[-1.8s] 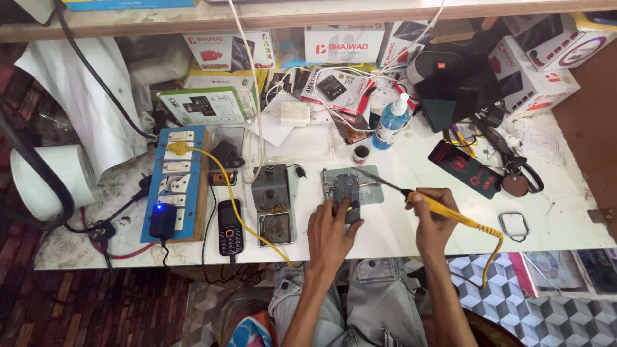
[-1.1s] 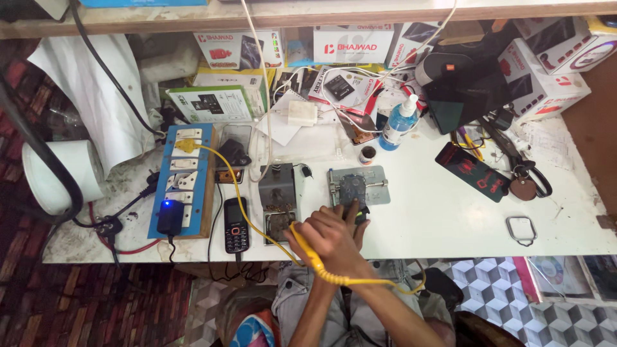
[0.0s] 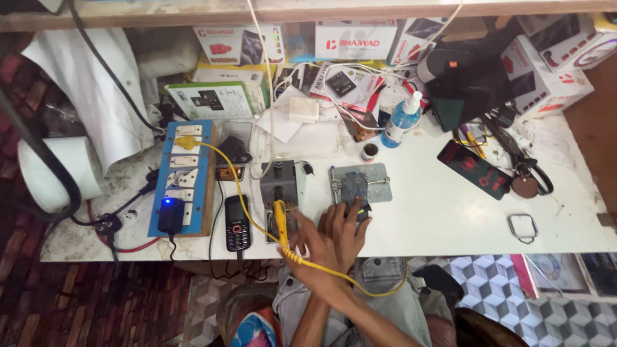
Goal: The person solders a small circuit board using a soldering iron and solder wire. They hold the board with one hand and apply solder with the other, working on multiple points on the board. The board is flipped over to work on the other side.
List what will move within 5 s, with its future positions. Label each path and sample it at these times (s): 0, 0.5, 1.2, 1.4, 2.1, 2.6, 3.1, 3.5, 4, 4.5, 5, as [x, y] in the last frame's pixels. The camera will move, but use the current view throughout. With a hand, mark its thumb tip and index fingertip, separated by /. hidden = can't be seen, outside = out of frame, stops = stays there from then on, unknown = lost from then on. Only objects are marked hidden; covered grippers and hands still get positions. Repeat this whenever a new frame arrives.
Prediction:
left hand: [368, 222]/[356, 200] [368, 223]/[360, 198] [365, 205]/[359, 183] [368, 201]/[365, 184] [366, 207]/[364, 184] [368, 204]/[356, 182] [367, 206]/[356, 182] [367, 211]/[356, 182] [367, 207]/[358, 181] [362, 229]/[352, 198] [367, 224]/[357, 202]
right hand: [285, 252]/[295, 216] [375, 246]/[366, 244] [375, 190]/[370, 178] [377, 195]/[373, 185] [374, 197]/[371, 190] [371, 197]/[369, 193] [373, 200]/[371, 193] [373, 200]/[373, 194] [375, 198]/[377, 190] stops

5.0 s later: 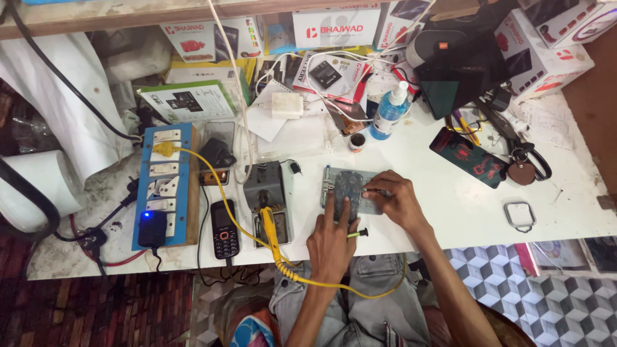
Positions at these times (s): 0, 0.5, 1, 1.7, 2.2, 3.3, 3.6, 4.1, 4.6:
left hand: [357, 223]/[347, 201] [358, 220]/[345, 199] [353, 221]/[343, 205] [356, 215]/[342, 197] [354, 215]/[346, 191] [353, 213]/[341, 188] [353, 213]/[340, 189] stops
right hand: [365, 196]/[365, 186] [355, 192]/[355, 179] [339, 193]/[332, 186] [368, 194]/[366, 185] [367, 194]/[365, 186] [365, 189]/[364, 184] stops

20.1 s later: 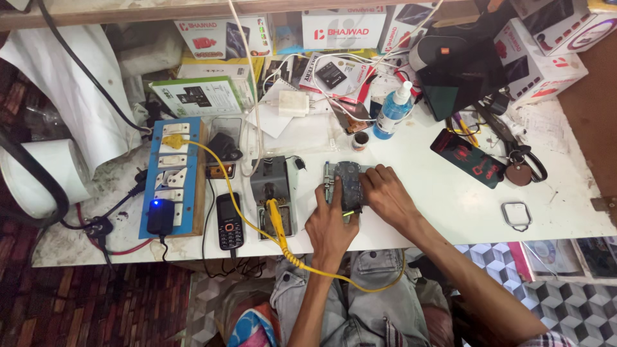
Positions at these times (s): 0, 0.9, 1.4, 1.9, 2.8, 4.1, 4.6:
yellow soldering iron: [274, 214] [274, 214] [274, 214] [275, 215] [273, 217] [422, 203] [474, 187]
right hand: [368, 189]/[364, 177] [335, 226]/[320, 203] [294, 246]/[294, 231] [268, 226]/[271, 209] [269, 219]/[272, 207] [435, 206]/[435, 198] [499, 189]/[482, 187]

